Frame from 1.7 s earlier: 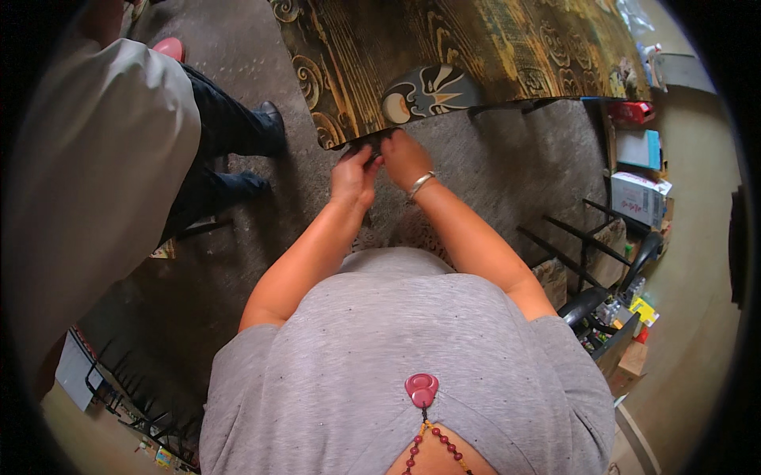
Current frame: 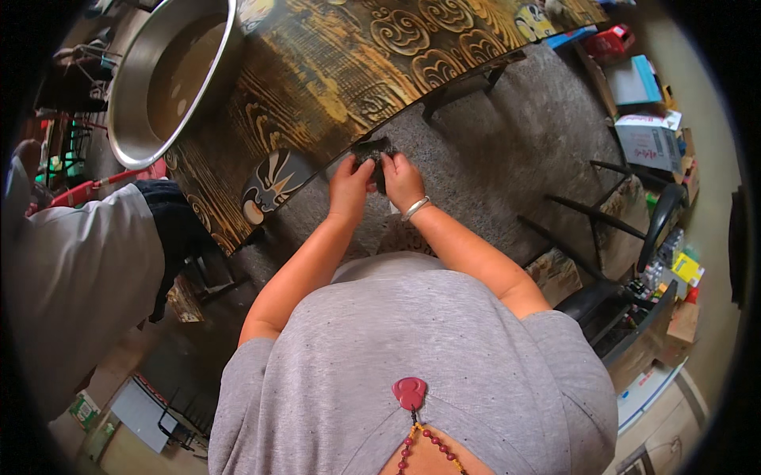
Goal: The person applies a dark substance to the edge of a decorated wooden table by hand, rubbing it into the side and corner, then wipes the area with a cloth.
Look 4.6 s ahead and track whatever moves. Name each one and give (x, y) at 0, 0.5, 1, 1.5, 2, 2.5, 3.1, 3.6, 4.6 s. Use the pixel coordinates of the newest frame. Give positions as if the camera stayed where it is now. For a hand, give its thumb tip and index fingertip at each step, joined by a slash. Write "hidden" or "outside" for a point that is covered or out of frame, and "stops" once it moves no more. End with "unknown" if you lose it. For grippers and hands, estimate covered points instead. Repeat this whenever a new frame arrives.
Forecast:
dark steel wool scrubber: (373, 154) (377, 137) (385, 133) (412, 119) (401, 138) (424, 141) (385, 125) (434, 94) (461, 138)
left hand: (370, 159)/(370, 156) (366, 140)/(379, 145) (372, 141)/(377, 142) (396, 123)/(404, 124) (395, 148)/(387, 137) (413, 157)/(418, 155) (382, 138)/(382, 142) (401, 121)/(404, 125) (233, 88)/(213, 75)
right hand: (382, 156)/(388, 160) (382, 147)/(387, 134) (387, 144)/(399, 135) (413, 129)/(421, 119) (414, 150)/(407, 123) (418, 154)/(420, 140) (387, 120)/(382, 123) (443, 85)/(436, 89) (460, 118)/(452, 119)

